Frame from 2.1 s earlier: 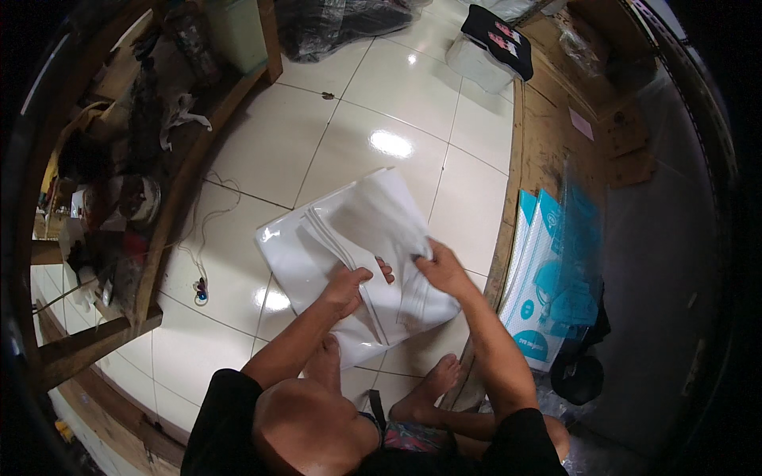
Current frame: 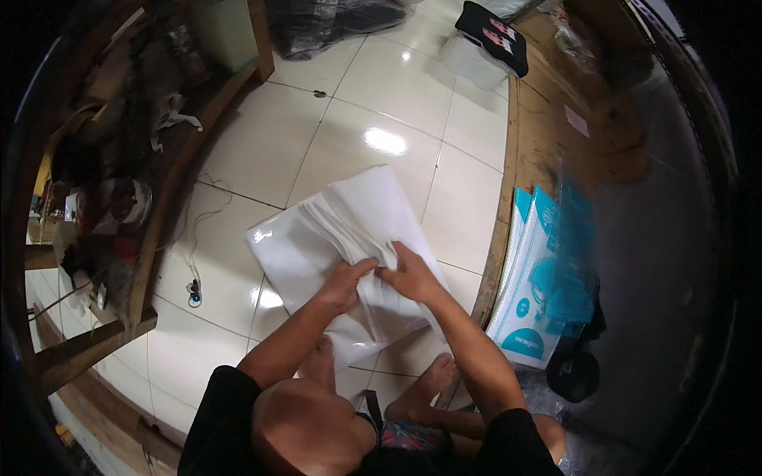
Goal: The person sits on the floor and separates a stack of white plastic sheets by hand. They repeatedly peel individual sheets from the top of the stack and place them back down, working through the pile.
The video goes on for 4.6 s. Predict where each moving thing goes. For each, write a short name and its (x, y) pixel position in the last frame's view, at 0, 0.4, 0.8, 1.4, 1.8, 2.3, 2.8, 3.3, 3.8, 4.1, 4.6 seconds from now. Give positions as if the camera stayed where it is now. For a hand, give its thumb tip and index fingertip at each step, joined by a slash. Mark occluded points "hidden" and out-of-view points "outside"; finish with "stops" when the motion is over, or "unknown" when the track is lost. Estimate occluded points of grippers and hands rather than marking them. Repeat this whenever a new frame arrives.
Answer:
stack of white plastic bags: (351, 248) (349, 242) (348, 250) (345, 244) (353, 250) (353, 252) (353, 250) (355, 250) (367, 247) (359, 241) (365, 241)
bundle of white plastic bags: (391, 240) (388, 235) (395, 238) (384, 237) (409, 231) (410, 230) (408, 230) (412, 240) (433, 219) stops
right hand: (382, 271)/(386, 250) (371, 273)/(382, 248) (386, 262)/(398, 239) (371, 276)/(378, 251) (410, 252)/(407, 240) (402, 253)/(402, 233) (403, 251)/(406, 233) (417, 249)/(412, 234) (468, 213)/(488, 195) (371, 271)/(374, 246) (374, 273)/(387, 227)

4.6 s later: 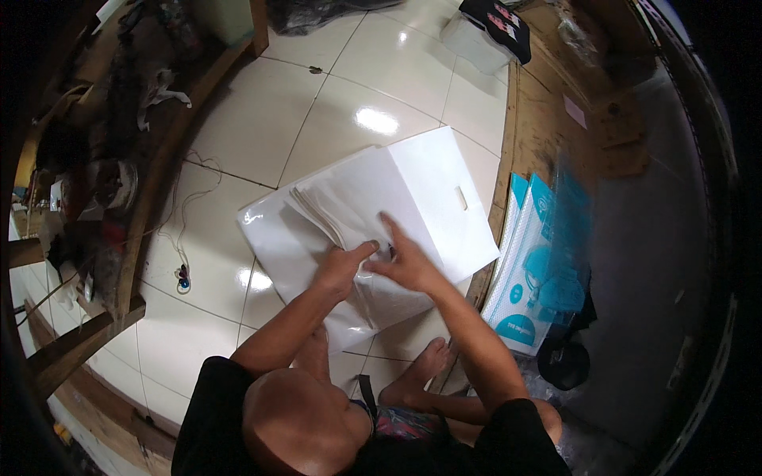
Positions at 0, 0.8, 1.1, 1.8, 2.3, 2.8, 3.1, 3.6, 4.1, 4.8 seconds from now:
right hand: (371, 260)/(385, 213) (404, 231)/(404, 204) (368, 257)/(366, 221) (408, 232)/(409, 204) (381, 253)/(383, 214) (371, 261)/(371, 220) (375, 257)/(377, 221) (398, 239)/(402, 204) (386, 249)/(389, 214) (363, 267)/(368, 222)

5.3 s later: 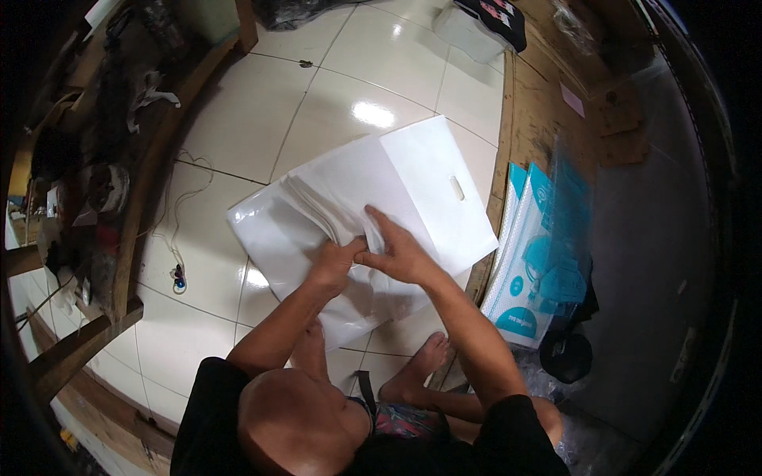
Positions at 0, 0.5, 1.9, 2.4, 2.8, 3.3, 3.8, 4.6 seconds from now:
right hand: (365, 251)/(370, 207) (393, 233)/(400, 196) (404, 219)/(405, 192) (390, 231)/(395, 199) (376, 242)/(378, 210) (368, 248)/(369, 206) (367, 249)/(366, 211) (391, 232)/(398, 198)

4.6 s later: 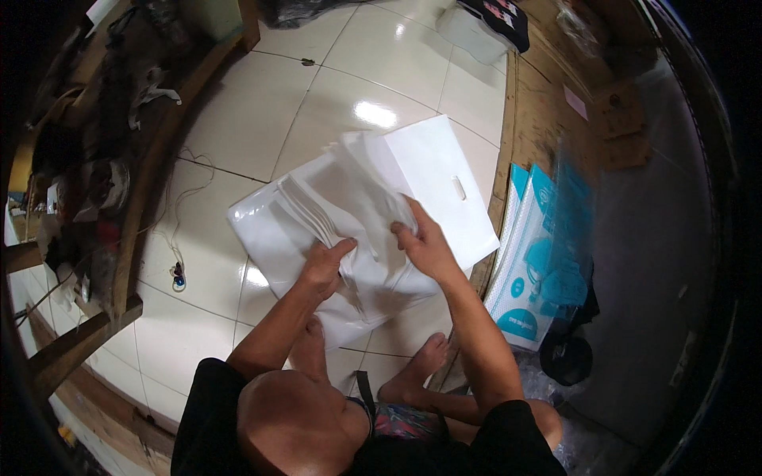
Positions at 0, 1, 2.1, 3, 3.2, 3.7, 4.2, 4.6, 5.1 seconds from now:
right hand: (391, 232)/(398, 198) (399, 228)/(399, 196) (420, 215)/(423, 190) (370, 251)/(375, 206) (403, 226)/(410, 190) (378, 249)/(383, 208) (389, 236)/(392, 202) (385, 237)/(386, 206) (379, 248)/(377, 210)

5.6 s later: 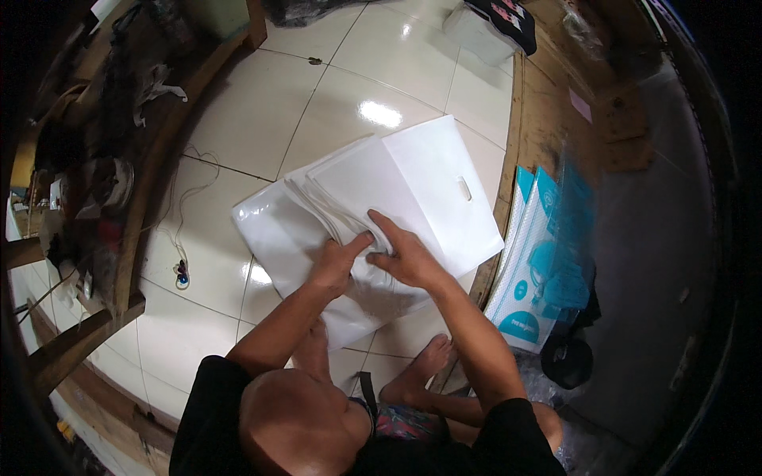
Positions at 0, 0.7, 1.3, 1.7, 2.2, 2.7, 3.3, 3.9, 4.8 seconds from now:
right hand: (370, 258)/(375, 210) (404, 235)/(403, 197) (402, 236)/(401, 197) (396, 237)/(397, 199) (398, 237)/(397, 199) (363, 259)/(375, 208) (368, 256)/(375, 212) (377, 250)/(382, 205) (372, 252)/(379, 204)

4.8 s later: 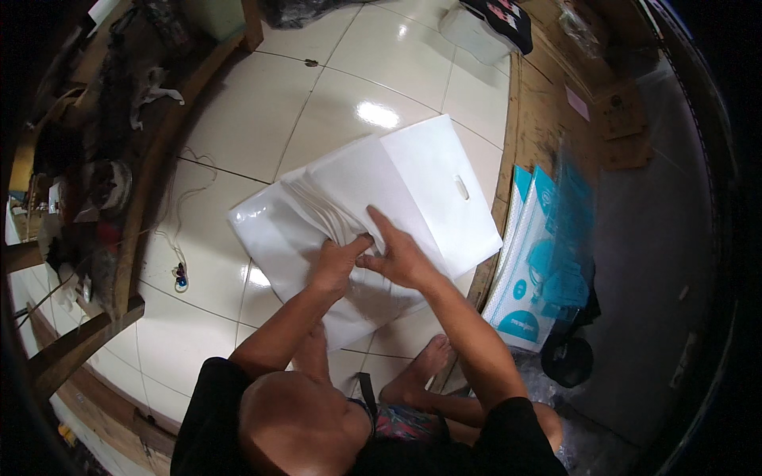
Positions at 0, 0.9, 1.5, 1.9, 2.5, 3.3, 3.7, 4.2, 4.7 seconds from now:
right hand: (371, 253)/(378, 205) (388, 238)/(399, 194) (380, 248)/(390, 198) (405, 236)/(400, 195) (399, 236)/(401, 194) (369, 255)/(373, 209) (382, 241)/(390, 197) (391, 242)/(396, 198) (407, 231)/(406, 192)

